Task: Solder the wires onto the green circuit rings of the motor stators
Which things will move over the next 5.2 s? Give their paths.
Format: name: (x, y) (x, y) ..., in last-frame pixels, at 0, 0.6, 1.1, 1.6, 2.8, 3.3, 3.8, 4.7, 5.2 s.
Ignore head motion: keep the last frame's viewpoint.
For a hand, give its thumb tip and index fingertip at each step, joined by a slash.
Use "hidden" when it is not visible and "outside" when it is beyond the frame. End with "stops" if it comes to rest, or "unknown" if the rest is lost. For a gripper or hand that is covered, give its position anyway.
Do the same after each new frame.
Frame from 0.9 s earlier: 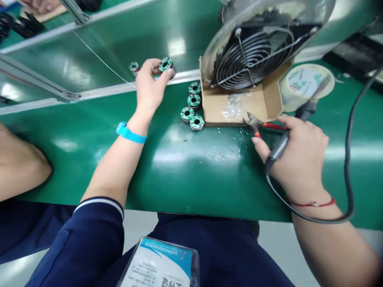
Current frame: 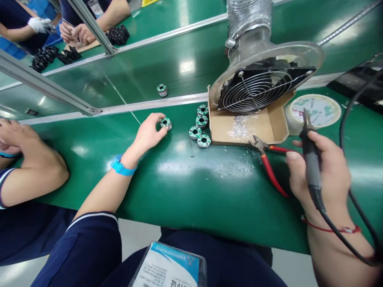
soldering iron: (312, 162) (277, 185) (274, 190) (246, 173) (284, 205) (301, 184) (312, 169) (290, 179) (304, 150)
red-handled wire cutters: (268, 155) (268, 155) (268, 155) (268, 155) (268, 155) (268, 155) (268, 155) (248, 186) (261, 155)
stator with green circuit ring: (165, 124) (230, 187) (243, 203) (229, 178) (222, 182) (219, 182) (220, 180) (217, 185) (175, 89)
thin silver solder wire: (123, 100) (123, 100) (123, 100) (123, 100) (170, 134) (171, 138) (148, 117) stops
left hand: (166, 127)/(166, 117) (230, 199)/(230, 180) (242, 216)/(241, 190) (216, 178)/(220, 168) (213, 171)/(226, 163) (222, 175)/(230, 166) (222, 178)/(233, 166) (228, 177)/(227, 163) (180, 93)/(178, 87)
right hand: (282, 155)/(306, 132) (242, 184)/(247, 159) (241, 186)/(242, 167) (225, 179)/(230, 157) (272, 199)/(268, 187) unknown

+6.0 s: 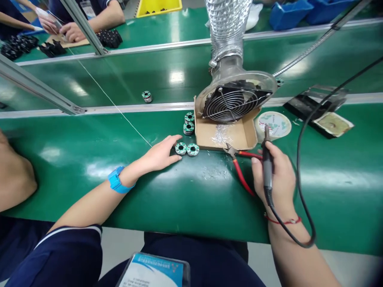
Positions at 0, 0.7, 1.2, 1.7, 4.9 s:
soldering iron: (267, 163) (245, 183) (243, 186) (222, 175) (280, 175)
stator with green circuit ring: (181, 148) (211, 185) (216, 195) (210, 177) (205, 181)
left hand: (182, 156)/(185, 138) (220, 200)/(216, 178) (229, 210)/(216, 185) (195, 179)/(201, 169) (203, 183)/(213, 172)
right hand: (254, 160)/(265, 142) (218, 182)/(222, 159) (218, 182)/(220, 167) (211, 182)/(208, 164) (238, 184)/(263, 156)

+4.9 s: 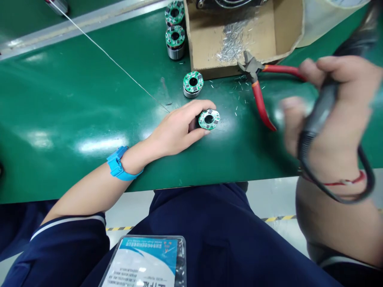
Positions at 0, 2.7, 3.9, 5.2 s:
soldering iron: (335, 84) (326, 74) (305, 107) (294, 106)
stator with green circuit ring: (208, 120) outside hidden hidden
stator with green circuit ring: hidden outside (226, 139) (218, 109)
thin silver solder wire: (114, 62) (114, 62) (114, 62) outside
left hand: (202, 131)/(216, 113) (97, 13)/outside (234, 159)/(236, 132) (199, 114)/(203, 117)
right hand: (252, 120)/(301, 63) (290, 77)/(297, 51) (235, 120)/(244, 64) (249, 110)/(278, 63)

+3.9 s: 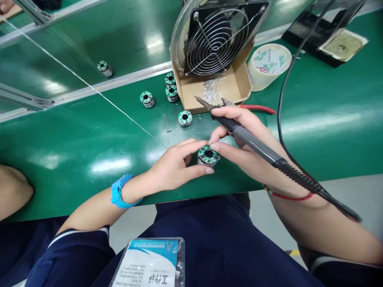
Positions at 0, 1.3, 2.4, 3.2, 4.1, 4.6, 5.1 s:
soldering iron: (245, 137) (242, 136) (257, 140) (252, 133) (268, 119) (274, 114) (263, 125)
red-handled wire cutters: (245, 108) (245, 108) (245, 108) (245, 108) (245, 108) (241, 121) (227, 141)
stator with green circuit ring: (208, 156) (203, 135) (203, 135) (203, 136) (203, 136) (201, 137) (197, 138)
thin silver solder wire: (90, 86) (106, 86) (120, 97) (128, 100) (124, 100) (78, 81) (78, 81)
left hand: (216, 170)/(216, 151) (190, 139)/(193, 141) (192, 139)/(197, 135) (196, 140)/(206, 128) (193, 139)/(208, 129) (202, 146)/(206, 131) (206, 146)/(199, 135)
right hand: (211, 144)/(209, 114) (221, 137)/(226, 114) (246, 138)/(240, 130) (252, 128)/(244, 123) unknown

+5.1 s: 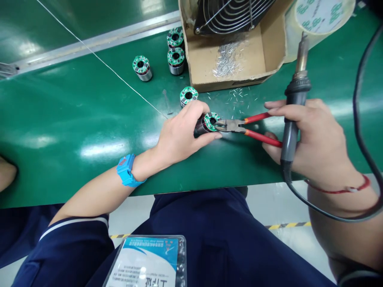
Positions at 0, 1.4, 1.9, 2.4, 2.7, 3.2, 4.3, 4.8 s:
soldering iron: (295, 108) hidden (327, 111) (283, 118) (263, 116) (223, 123) (278, 141) (276, 135)
red-handled wire cutters: (245, 128) (263, 78) stops
stator with green circuit ring: (142, 68) (142, 68) (190, 114) (227, 139) (227, 138) (211, 120) (209, 122) (208, 122)
stator with green circuit ring: (209, 123) outside outside outside outside outside outside hidden
thin silver solder wire: (108, 67) (108, 67) (108, 67) (108, 67) (108, 67) (61, 55) (115, 78) (123, 84)
left hand: (214, 133)/(208, 119) (135, 62)/(129, 44) (194, 130)/(194, 104) (228, 159)/(231, 135) (224, 153)/(225, 132) (183, 129)/(192, 121) (194, 128)/(211, 115) (202, 132)/(215, 115)

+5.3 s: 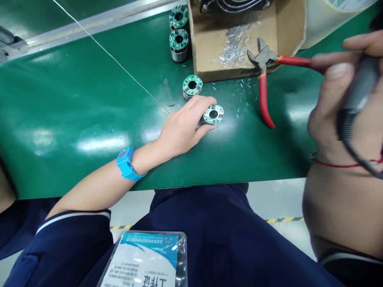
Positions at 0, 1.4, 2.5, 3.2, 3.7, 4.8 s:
soldering iron: hidden (284, 119) (326, 72) (303, 106) (295, 108) (224, 111)
red-handled wire cutters: (272, 68) (246, 129) (275, 71) stops
stator with green circuit ring: (212, 115) (211, 118) outside outside stops
stator with green circuit ring: hidden hidden (89, 1) (176, 118) (222, 132) (210, 112)
thin silver solder wire: (114, 59) (114, 59) (114, 59) (114, 59) (114, 59) (23, 13)
left hand: (206, 127)/(216, 109) (209, 128)/(214, 111) outside (176, 125)/(179, 109) (231, 149)/(232, 120) (184, 122)/(195, 104)

